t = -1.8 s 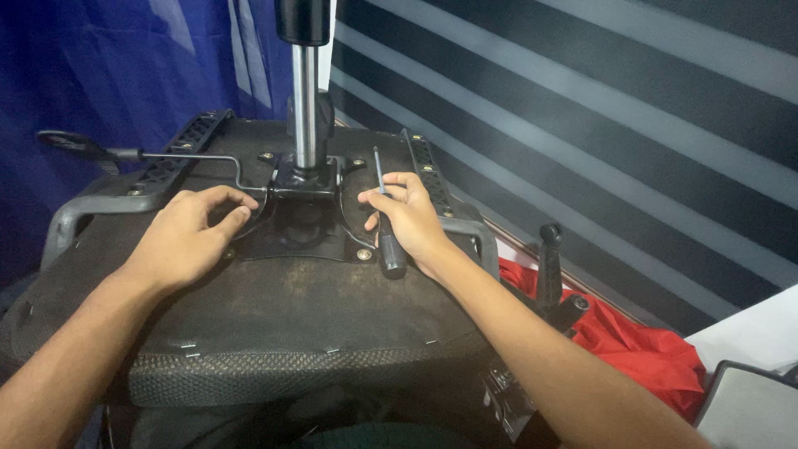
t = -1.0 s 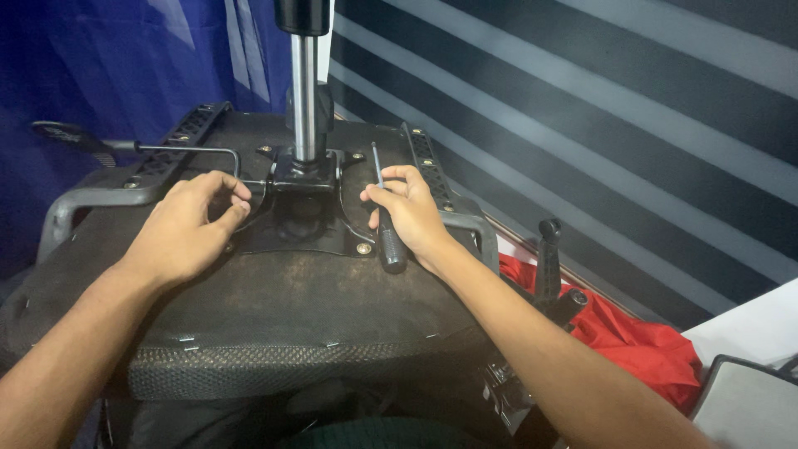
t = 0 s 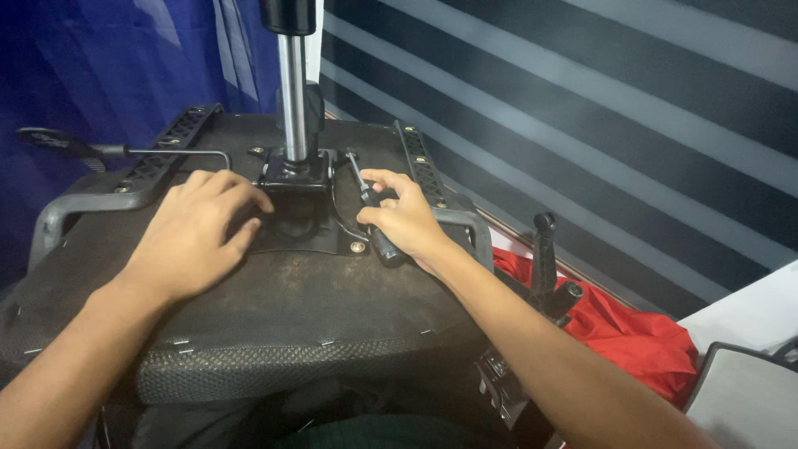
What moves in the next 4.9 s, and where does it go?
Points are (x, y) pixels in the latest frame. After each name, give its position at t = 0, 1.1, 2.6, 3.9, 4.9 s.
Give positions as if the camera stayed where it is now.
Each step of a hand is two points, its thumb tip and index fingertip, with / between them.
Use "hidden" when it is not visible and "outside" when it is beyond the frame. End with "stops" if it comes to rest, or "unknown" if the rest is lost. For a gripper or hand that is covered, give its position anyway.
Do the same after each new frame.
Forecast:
black-handled screwdriver: (373, 210) (395, 190) (387, 164) (384, 164) (381, 163)
left hand: (255, 226)/(263, 206) (311, 250)/(338, 227) (313, 253)/(333, 234) (313, 250)/(337, 229) (320, 254)/(338, 232)
right hand: (362, 220)/(361, 175) (397, 194)/(394, 178) (377, 114)/(402, 124) (367, 125)/(397, 126) (371, 134)/(404, 76)

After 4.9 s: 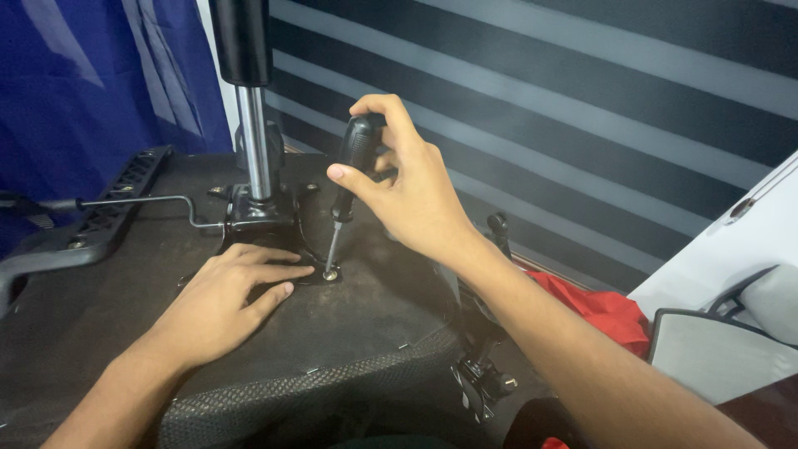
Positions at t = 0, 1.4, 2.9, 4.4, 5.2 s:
black-handled screwdriver: (345, 196) (346, 189) (344, 193) (323, 195) (332, 192)
left hand: (296, 288)/(311, 264) (273, 296)/(322, 261) (273, 296)/(325, 267) stops
right hand: (333, 170)/(357, 115) (336, 156)/(352, 92) (330, 167)/(344, 103) (322, 103)/(310, 136) (341, 93)/(335, 123)

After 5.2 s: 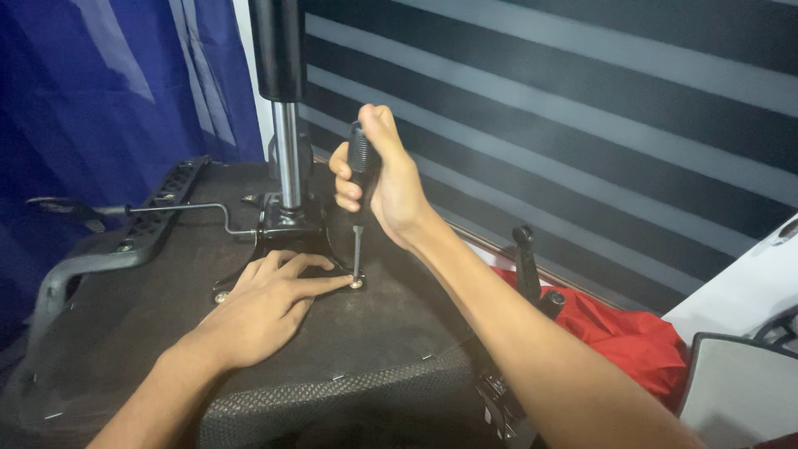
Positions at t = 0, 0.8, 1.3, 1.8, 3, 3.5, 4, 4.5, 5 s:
left hand: (302, 304)/(353, 275) (302, 305)/(353, 275) (342, 277)/(339, 265) (266, 99)/(265, 94) (304, 94)/outside (299, 149)/(314, 87) (299, 228)/(311, 192) (299, 229)/(310, 198) (300, 230)/(310, 199)
right hand: (373, 110)/(366, 138) (352, 121)/(322, 149) (360, 121)/(356, 130) (353, 123)/(336, 132) (348, 124)/(348, 126) (357, 118)/(352, 135) (353, 121)/(356, 143) (356, 127)/(359, 136) (331, 146)/(354, 135)

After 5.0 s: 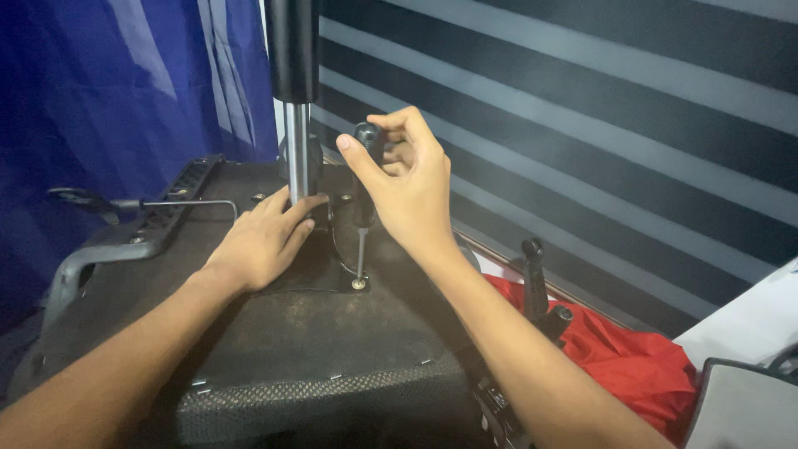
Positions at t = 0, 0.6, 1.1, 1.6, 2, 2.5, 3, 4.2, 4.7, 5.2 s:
right hand: (345, 142)/(368, 133) (344, 144)/(337, 126) (337, 160)/(349, 126) (344, 161)/(354, 121) (342, 159)/(355, 121) (348, 161)/(357, 122) (367, 163)/(367, 106) (354, 168)/(350, 120) (348, 164)/(358, 123) (359, 169)/(356, 124)

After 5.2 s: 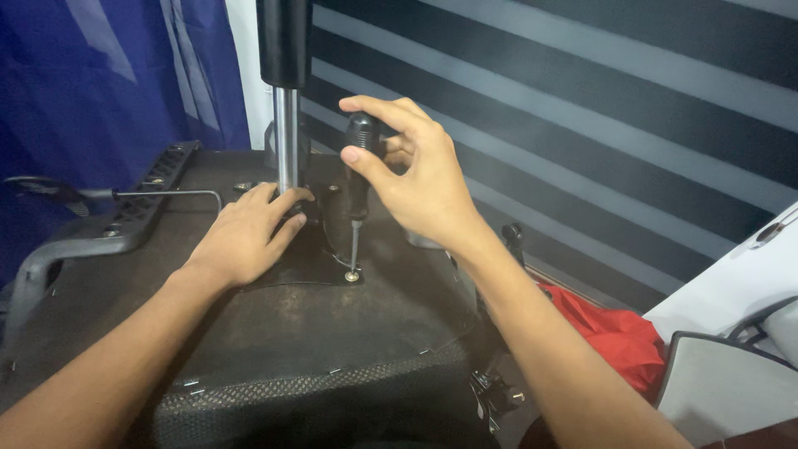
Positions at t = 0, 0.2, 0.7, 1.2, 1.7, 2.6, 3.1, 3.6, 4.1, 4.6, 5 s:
right hand: (346, 156)/(342, 108) (366, 159)/(362, 87) (352, 140)/(362, 110) (360, 149)/(358, 115) (335, 152)/(355, 115) (365, 152)/(355, 110) (350, 148)/(355, 113) (353, 149)/(343, 109) (346, 148)/(354, 107) (363, 148)/(362, 111) (351, 146)/(366, 111)

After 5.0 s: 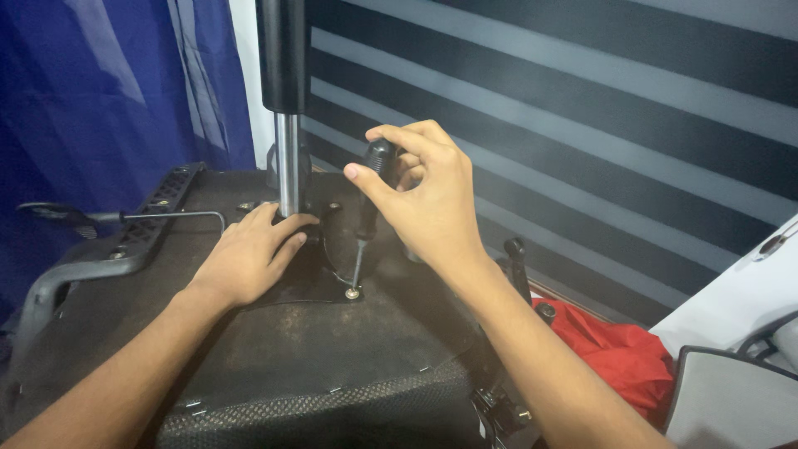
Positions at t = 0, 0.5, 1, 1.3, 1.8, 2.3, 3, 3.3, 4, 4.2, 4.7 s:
right hand: (354, 168)/(367, 135) (360, 173)/(374, 112) (346, 172)/(360, 137) (361, 168)/(368, 134) (373, 171)/(368, 130) (357, 175)/(369, 133) (355, 180)/(359, 140) (351, 179)/(363, 136) (350, 176)/(351, 136) (349, 177)/(365, 137) (372, 183)/(366, 131)

